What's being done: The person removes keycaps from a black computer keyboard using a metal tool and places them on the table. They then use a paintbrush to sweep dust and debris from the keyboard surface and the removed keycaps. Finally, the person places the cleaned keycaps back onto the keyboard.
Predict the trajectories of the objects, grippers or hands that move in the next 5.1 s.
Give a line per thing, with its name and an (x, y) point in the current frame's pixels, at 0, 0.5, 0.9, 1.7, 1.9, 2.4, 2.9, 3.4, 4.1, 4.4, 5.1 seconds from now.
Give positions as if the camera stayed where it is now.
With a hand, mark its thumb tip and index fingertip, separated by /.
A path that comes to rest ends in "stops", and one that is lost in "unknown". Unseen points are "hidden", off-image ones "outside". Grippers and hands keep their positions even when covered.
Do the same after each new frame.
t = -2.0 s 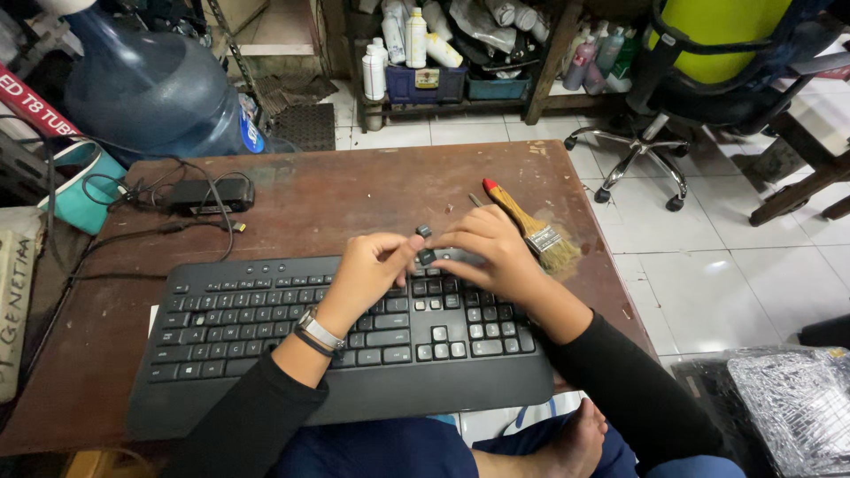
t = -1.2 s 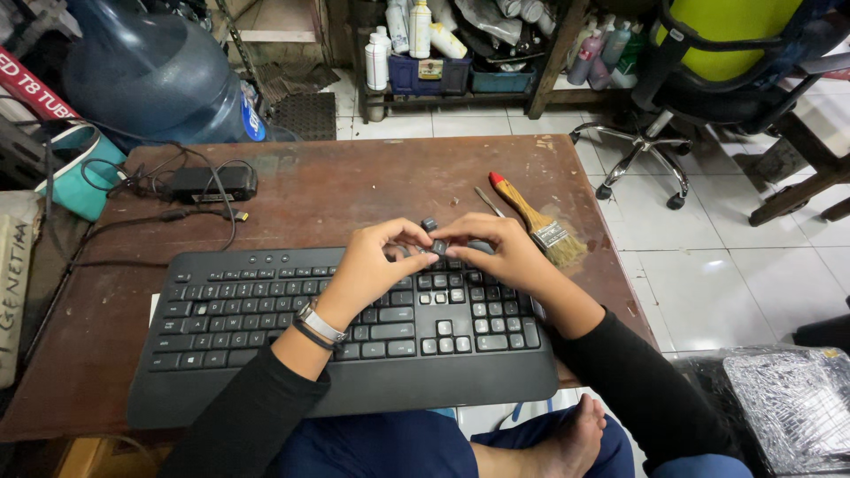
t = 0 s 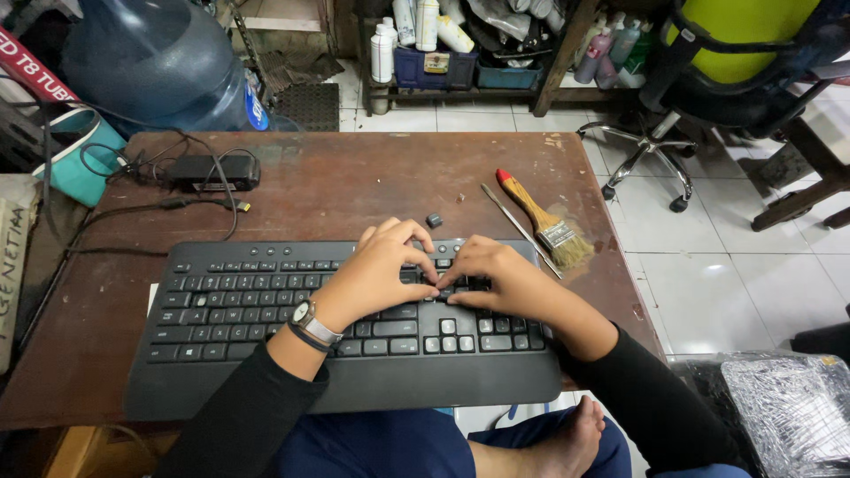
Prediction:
wooden paintbrush with red tip: (545, 220) (545, 220) (545, 220) (545, 220) (545, 220) (545, 220) (688, 154) (596, 163) (515, 214) (504, 203) (540, 210)
black keycap: (433, 220) (433, 220) (433, 220) (433, 220) (433, 220) (437, 204) (444, 222) (439, 226) (429, 232) (432, 224) (435, 217)
left hand: (434, 295)/(430, 285) (435, 303)/(432, 291) (438, 304)/(433, 292) (413, 211)/(416, 200) (436, 216)/(433, 192) (437, 211)/(435, 206) (446, 231)/(436, 226) (442, 236)/(431, 231) (433, 241)/(426, 230) (440, 233)/(423, 228) (436, 228)/(425, 221)
right hand: (446, 301)/(446, 289) (447, 304)/(458, 302) (450, 311)/(458, 315) (442, 311)/(454, 318) (443, 307)/(452, 314) (540, 196)/(554, 188) (695, 159)/(694, 145) (603, 157)/(621, 148) (456, 237)/(493, 178) (461, 214)/(481, 195) (477, 234)/(495, 206)

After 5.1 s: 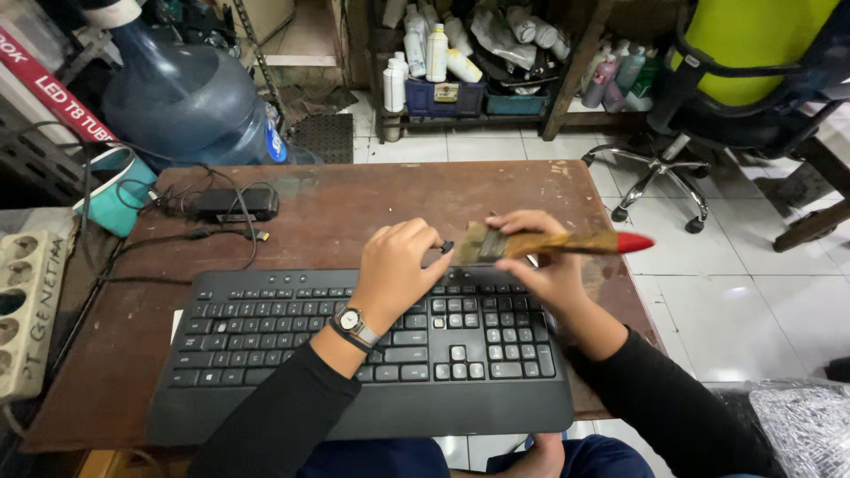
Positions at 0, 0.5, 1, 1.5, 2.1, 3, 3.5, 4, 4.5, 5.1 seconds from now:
wooden paintbrush with red tip: (547, 243) (532, 241) (546, 223) (498, 249) (567, 228) (558, 250) (564, 235) (552, 244) (579, 195) (555, 245)
black keycap: (446, 247) (447, 259) (458, 252) (476, 254) (464, 258) (466, 261) (462, 249) (454, 238) (445, 233) (457, 252)
left hand: (447, 257)/(436, 250) (449, 260)/(439, 257) (457, 263)/(451, 253) (473, 265)/(478, 248) (460, 268)/(463, 255) (466, 269)/(461, 261) (463, 258)/(458, 235) (454, 240)/(456, 229) (441, 234)/(444, 210) (460, 251)/(460, 234)
right hand: (487, 264)/(504, 236) (477, 257)/(491, 238) (512, 225)/(527, 223) (488, 267)/(490, 248) (546, 215)/(531, 220) (526, 237)/(527, 238) (534, 226)/(532, 215) (530, 235)/(523, 224) (569, 198)/(582, 203) (480, 259)/(475, 239)

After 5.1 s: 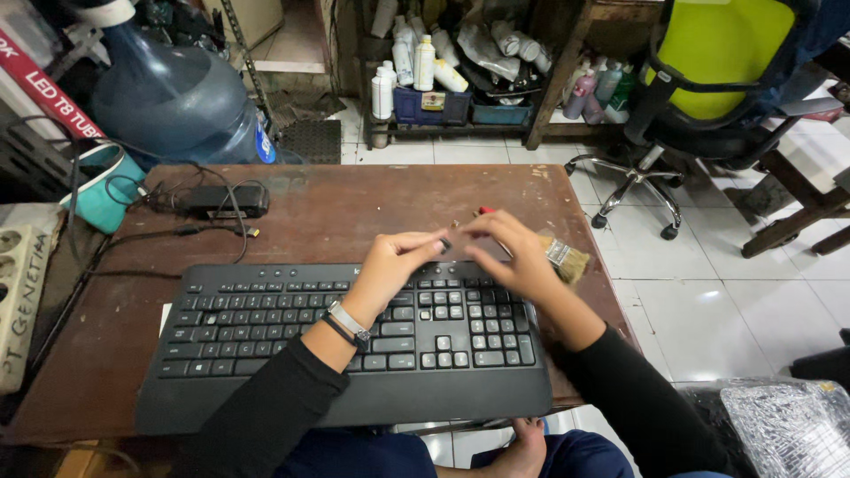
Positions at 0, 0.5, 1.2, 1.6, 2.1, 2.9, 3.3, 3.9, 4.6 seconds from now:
black keycap: (444, 244) (456, 252) (446, 270) (427, 291) (424, 304) (422, 306) (422, 309) stops
left hand: (447, 244)/(447, 228) (448, 258)/(449, 223) (436, 266)/(449, 244) (419, 287)/(419, 279) (418, 310)/(417, 301) (412, 310)/(415, 300) (416, 315)/(414, 308) (417, 313)/(412, 315) (391, 231)/(386, 235)
right hand: (465, 251)/(460, 233) (459, 261)/(457, 245) (450, 274)/(447, 260) (430, 310)/(436, 297) (432, 309)/(436, 304) (431, 311)/(431, 304) (429, 311)/(432, 307) (437, 314)/(441, 314) (546, 228)/(553, 229)

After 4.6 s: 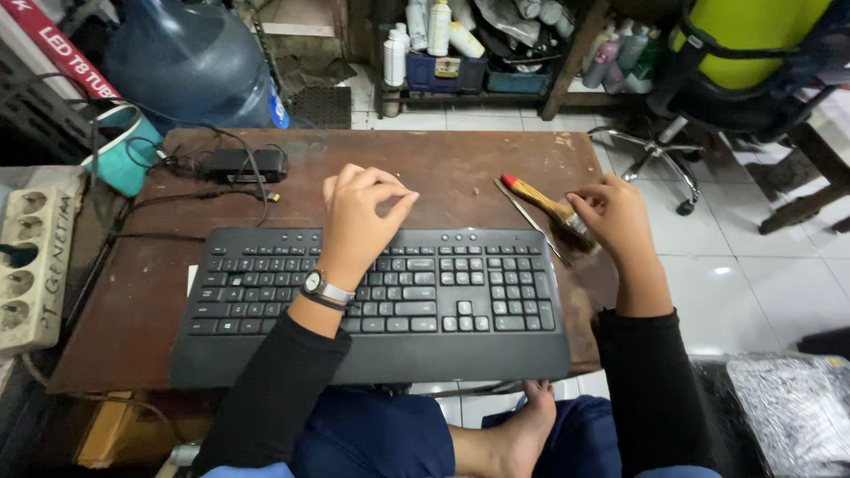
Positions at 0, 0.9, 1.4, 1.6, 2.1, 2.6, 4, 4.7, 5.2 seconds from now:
thin metal tool: (530, 220) (570, 353) (529, 355) (528, 341) (516, 339) (532, 351) (576, 280) (570, 256) (568, 260)
black arrow keycap: (482, 323) (482, 323) (482, 323) (482, 323) (482, 323) (482, 323) (423, 291) (475, 210) (472, 211)
left hand: (413, 199)/(409, 202) (473, 348)/(467, 309) (471, 349)/(479, 317) (468, 342)/(480, 318) (471, 349)/(481, 322) (475, 352)/(484, 322) (422, 302)/(422, 283) (481, 217)/(477, 207) (471, 202)/(475, 207)
right hand: (568, 198)/(575, 199) (592, 376)/(583, 358) (589, 398)/(563, 361) (597, 374)/(563, 343) (550, 333)/(552, 343) (568, 371)/(572, 374) (588, 297)/(594, 302) (576, 278)/(588, 286) (581, 283)/(590, 291)

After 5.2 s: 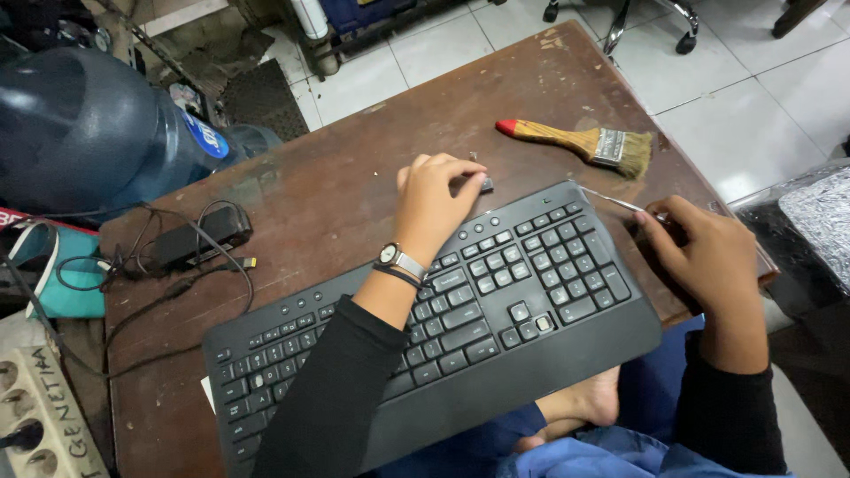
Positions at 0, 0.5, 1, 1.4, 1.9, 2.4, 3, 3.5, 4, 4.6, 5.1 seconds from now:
thin metal tool: (627, 206) (624, 205) (608, 310) (591, 297) (546, 308) (562, 308) (578, 279) (596, 270) (624, 199) (622, 197) (615, 199)
black arrow keycap: (519, 312) (519, 312) (519, 312) (519, 312) (519, 312) (519, 312) (519, 312) (519, 302) (459, 185) (460, 192) (471, 188)
left hand: (480, 176)/(486, 177) (495, 174)/(489, 163) (530, 295)/(532, 289) (534, 320)/(534, 306) (534, 325)/(523, 311) (535, 326)/(523, 312) (532, 322)/(526, 307) (542, 310)/(537, 293) (471, 194)/(470, 178) (462, 209)/(462, 183) (472, 204)/(474, 177)
right hand: (643, 219)/(654, 221) (646, 219)/(655, 209) (632, 312)/(643, 299) (624, 301)/(625, 282) (590, 333)/(611, 352) (612, 310)/(617, 322) (594, 269)/(609, 254) (605, 267)/(629, 263) (631, 207)/(644, 203) stops

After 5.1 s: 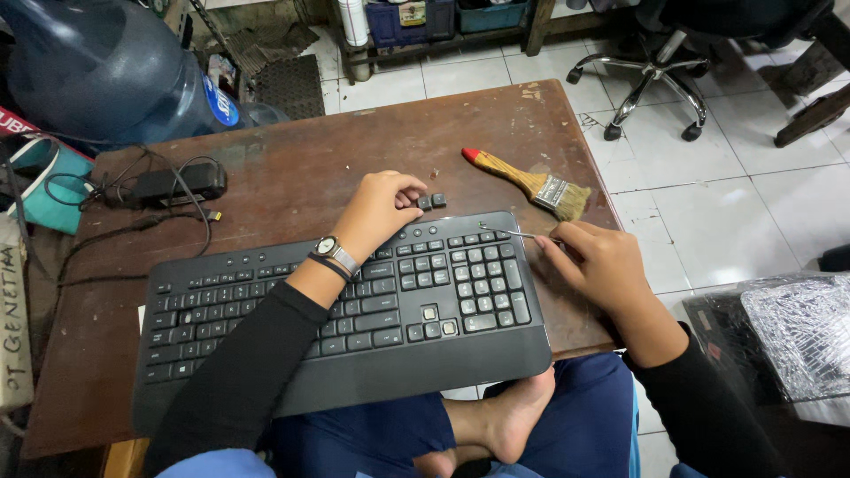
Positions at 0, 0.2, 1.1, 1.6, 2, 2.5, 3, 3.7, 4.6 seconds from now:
thin metal tool: (533, 236) (533, 236) (535, 239) (518, 289) (489, 324) (490, 325) (528, 295) (548, 263) (554, 268)
black arrow keycap: (433, 331) (433, 331) (433, 331) (433, 331) (433, 331) (433, 331) (429, 318) (414, 201) (425, 202)
left hand: (418, 215)/(425, 191) (418, 215)/(426, 190) (416, 201)/(423, 175) (435, 294)/(435, 289) (435, 340)/(428, 325) (430, 338)/(423, 325) (428, 326)/(438, 310) (421, 216)/(422, 176) (417, 209)/(415, 196)
right hand: (543, 242)/(555, 245) (542, 244)/(555, 245) (543, 245)/(556, 247) (525, 289)/(534, 287) (507, 323)/(519, 319) (501, 323)/(525, 326) (526, 300)/(547, 304) (558, 271)/(569, 281) (554, 274)/(566, 279)

